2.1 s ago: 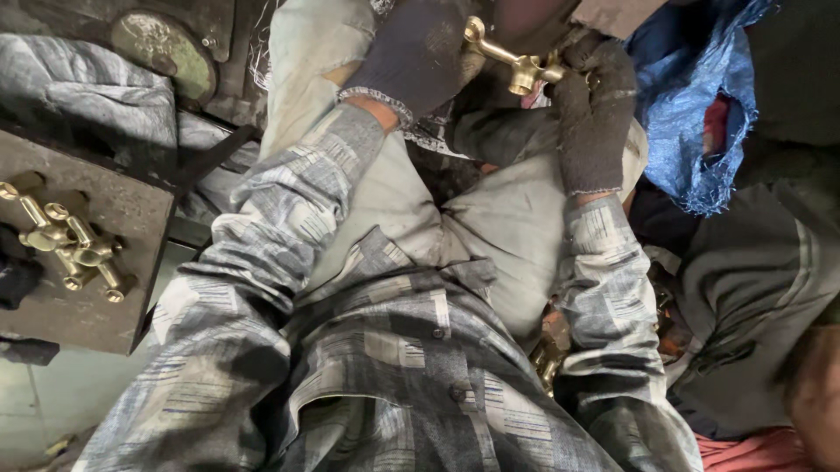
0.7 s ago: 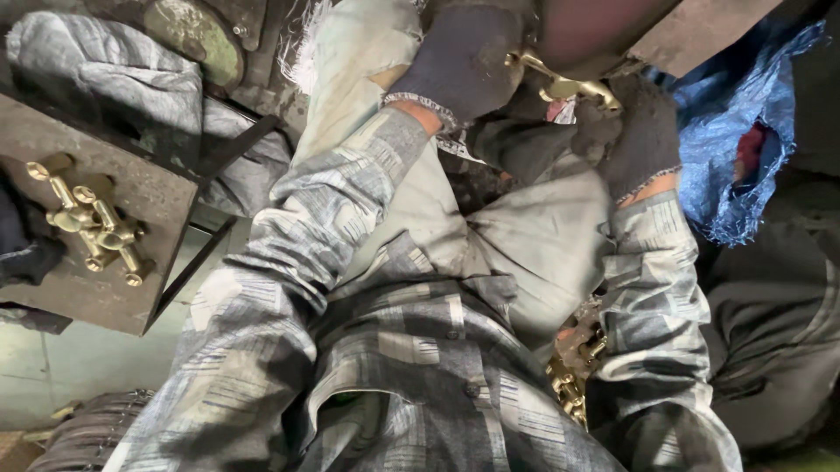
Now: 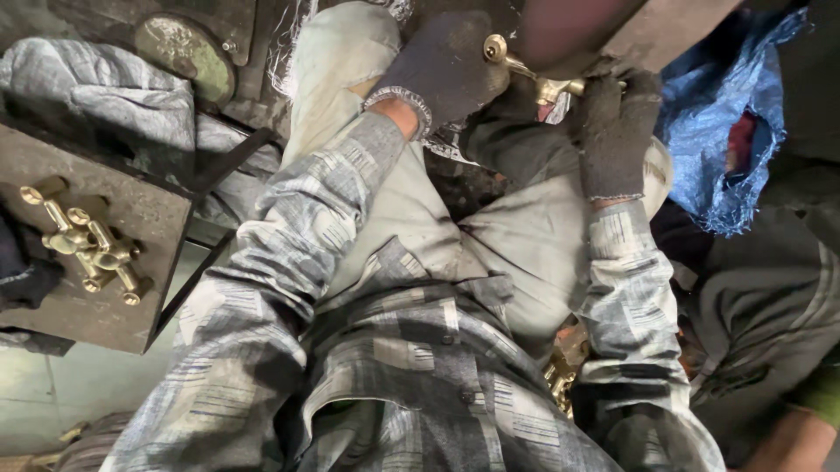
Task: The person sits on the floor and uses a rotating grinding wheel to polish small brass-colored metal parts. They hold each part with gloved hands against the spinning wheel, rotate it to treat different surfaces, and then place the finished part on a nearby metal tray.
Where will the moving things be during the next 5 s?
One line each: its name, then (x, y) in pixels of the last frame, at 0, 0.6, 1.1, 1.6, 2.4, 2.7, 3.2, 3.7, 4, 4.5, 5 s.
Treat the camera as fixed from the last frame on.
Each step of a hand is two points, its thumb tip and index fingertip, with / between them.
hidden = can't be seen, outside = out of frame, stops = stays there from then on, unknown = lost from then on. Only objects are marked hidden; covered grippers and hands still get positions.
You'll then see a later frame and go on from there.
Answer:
cross-shaped brass faucet body: (547, 85) (542, 82) (540, 85) (542, 84) (569, 72) (554, 80) (525, 159) (555, 208) (550, 199) (573, 183) (573, 72)
left hand: (501, 62)/(487, 52) (499, 64)/(484, 39) (499, 65)/(484, 42) (500, 63)/(495, 31) (504, 67)/(491, 42) (504, 62)/(494, 32) (502, 97)/(516, 80) (573, 139)/(614, 130) (560, 119)/(593, 111) (533, 145)/(538, 122) unknown
right hand: (609, 77)/(616, 66) (580, 104)/(605, 69) (566, 109)/(591, 79) (577, 104)/(586, 88) (579, 104)/(587, 89) (577, 103)/(584, 90) (527, 227)/(517, 197) (510, 271)/(535, 223) (506, 265)/(533, 233) (575, 217)/(598, 189) (611, 95)/(616, 65)

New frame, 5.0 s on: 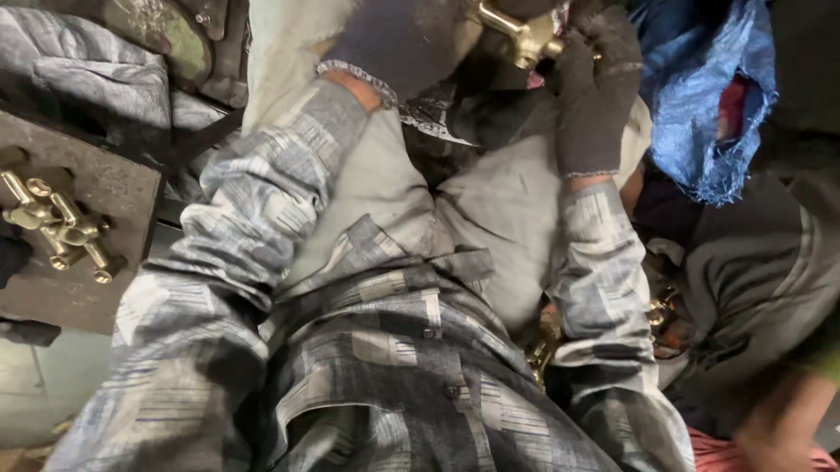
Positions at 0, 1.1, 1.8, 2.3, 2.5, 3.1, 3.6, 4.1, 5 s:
cross-shaped brass faucet body: (532, 38) (531, 58) (541, 57) (529, 59) (536, 51) (525, 64) stops
right hand: (573, 64)/(575, 30) (553, 69)/(576, 43) (586, 74)/(594, 63) (572, 73)/(574, 61) (573, 62)/(573, 51) (551, 96)/(581, 50) (579, 71)/(584, 60) (578, 74)/(577, 72) (557, 103)/(583, 57)

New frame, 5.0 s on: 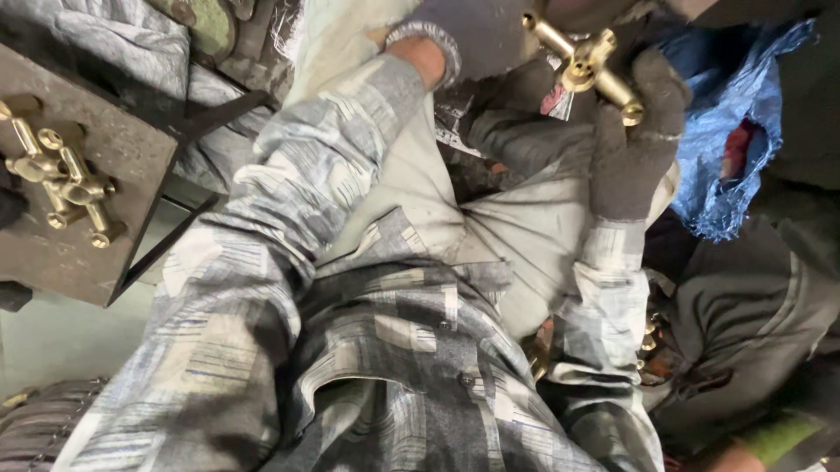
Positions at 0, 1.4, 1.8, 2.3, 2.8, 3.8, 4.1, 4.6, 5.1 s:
cross-shaped brass faucet body: (584, 66) (586, 72) (599, 61) (581, 73) (603, 61) (601, 63) (597, 75) (605, 58) (594, 80)
left hand: (529, 38)/(513, 34) (531, 51)/(539, 20) (532, 36)/(519, 20) (542, 47)/(528, 20) (540, 44)/(534, 18) (541, 53)/(531, 25) (532, 63)/(522, 33) (537, 44)/(533, 17) (533, 51)/(527, 27)
right hand: (609, 111)/(647, 68) (619, 93)/(638, 64) (621, 102)/(670, 65) (638, 85)/(634, 80) (650, 70)/(647, 67) (638, 87)/(651, 78) (657, 83)/(644, 77) (650, 72)/(652, 65) (627, 101)/(632, 101)

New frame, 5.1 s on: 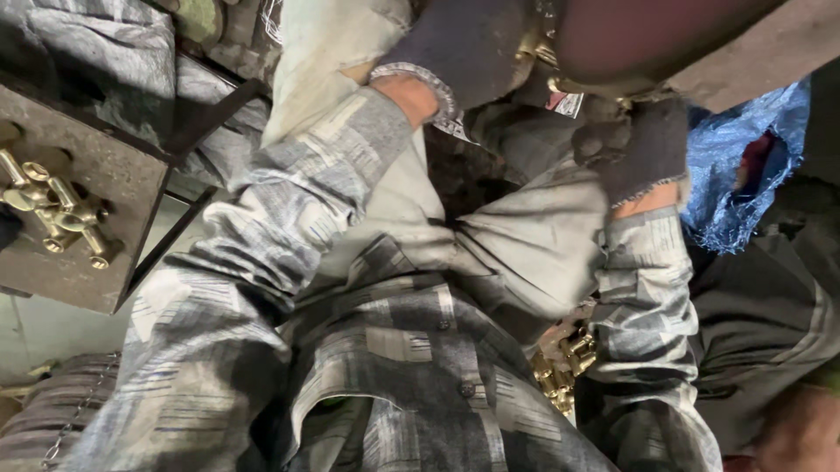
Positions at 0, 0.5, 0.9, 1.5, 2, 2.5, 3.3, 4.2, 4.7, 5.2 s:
cross-shaped brass faucet body: (584, 87) (587, 82) (597, 79) (525, 183) (552, 240) (557, 239) (571, 160) (568, 100) (555, 92) (566, 118)
left hand: (521, 60)/(515, 36) (541, 57)/(537, 34) (544, 67)/(530, 42) (503, 116)/(525, 89) (567, 171)/(583, 159) (574, 160)/(578, 139) (525, 137)/(536, 104) (538, 84)/(527, 54) (542, 77)/(523, 58) (527, 104)/(516, 62)
right hand: (619, 106)/(624, 106) (609, 97)/(610, 93) (596, 99)/(600, 93) (516, 250)/(499, 236) (506, 299)/(506, 253) (522, 318)/(517, 253) (598, 185)/(638, 159) (611, 127)/(614, 98) (612, 92)/(620, 71) (619, 142)/(606, 130)

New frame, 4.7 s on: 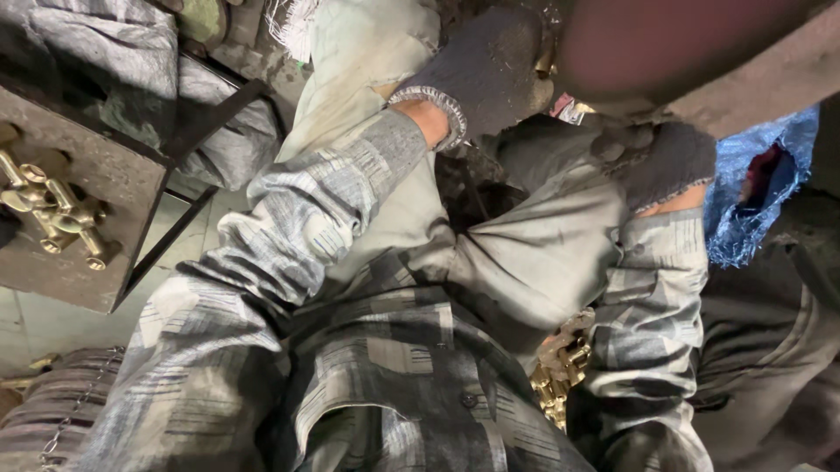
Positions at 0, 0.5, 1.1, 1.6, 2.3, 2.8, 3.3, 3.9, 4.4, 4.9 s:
cross-shaped brass faucet body: (567, 94) (577, 125) (540, 259) (539, 256) (568, 138) (585, 93) (580, 99) (582, 60) (580, 174) (327, 203)
left hand: (555, 82)/(535, 61) (537, 109)/(527, 64) (564, 197)/(615, 188) (567, 198)/(591, 172) (521, 119)/(523, 83) (520, 64)/(507, 48) (537, 85)/(530, 62) (512, 48)/(516, 9) (513, 205)/(512, 153) (354, 231)/(339, 186)
right hand: (626, 95)/(635, 72) (630, 153)/(618, 138) (494, 324)/(496, 254) (513, 330)/(494, 268) (593, 168)/(635, 150) (621, 118)/(631, 113) (607, 119)/(626, 98) (638, 43)/(660, 25) (577, 220)/(572, 210) (366, 266)/(367, 241)

